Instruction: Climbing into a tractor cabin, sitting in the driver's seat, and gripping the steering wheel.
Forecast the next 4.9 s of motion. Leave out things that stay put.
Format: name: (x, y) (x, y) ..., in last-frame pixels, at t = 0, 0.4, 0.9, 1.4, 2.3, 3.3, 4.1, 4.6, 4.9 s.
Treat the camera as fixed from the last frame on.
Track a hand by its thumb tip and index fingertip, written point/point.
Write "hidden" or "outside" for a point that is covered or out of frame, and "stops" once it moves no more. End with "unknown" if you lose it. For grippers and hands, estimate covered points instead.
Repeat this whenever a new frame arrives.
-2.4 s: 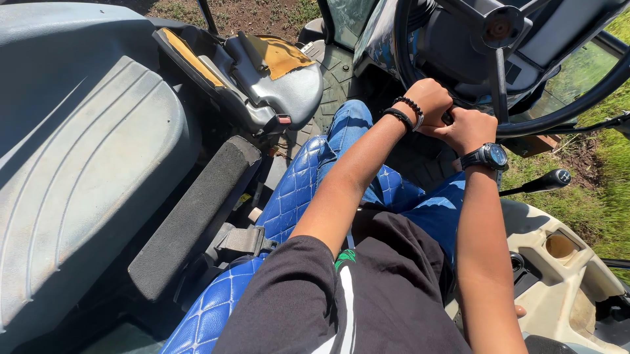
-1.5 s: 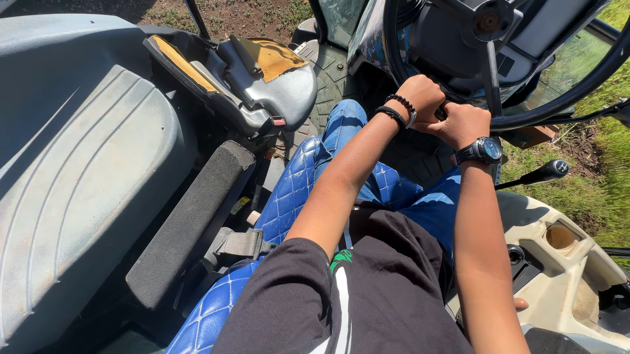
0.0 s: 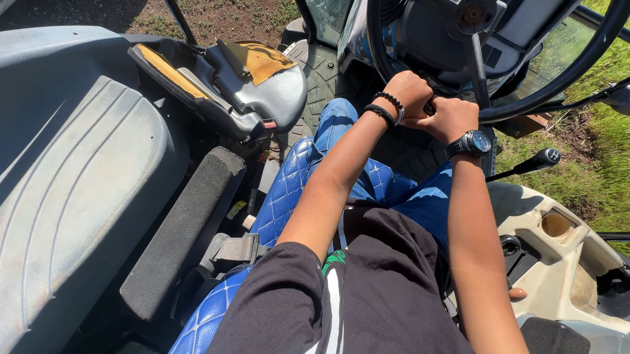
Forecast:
right hand: (402, 129)/(441, 118) (402, 128)/(440, 117) (400, 128)/(437, 117) (398, 129)/(434, 118) (394, 128)/(432, 119) (393, 125)/(430, 113) stops

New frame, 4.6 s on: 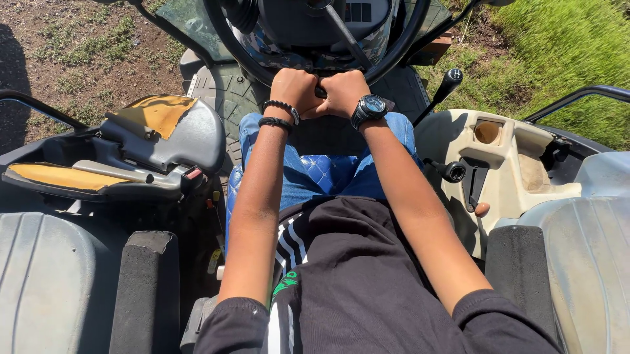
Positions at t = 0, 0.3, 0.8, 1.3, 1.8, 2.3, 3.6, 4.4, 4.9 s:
right hand: (307, 122)/(336, 95) (307, 121)/(334, 94) (308, 123)/(338, 96) (308, 122)/(336, 96) (308, 125)/(339, 96) (307, 119)/(332, 88) (316, 107)/(335, 89) (316, 106)/(336, 90) (319, 114)/(342, 93)

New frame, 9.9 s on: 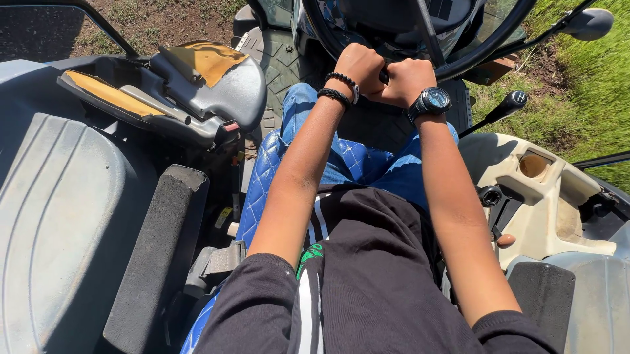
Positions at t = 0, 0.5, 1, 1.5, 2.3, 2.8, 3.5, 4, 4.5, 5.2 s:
left hand: (379, 77)/(363, 76) (379, 78)/(363, 75) (381, 79)/(362, 75) (378, 77)/(362, 75) (377, 75)/(361, 76) (376, 74)/(361, 74) (377, 76)/(360, 73) (380, 79)/(365, 73) (378, 79)/(364, 71) (384, 77)/(371, 66)

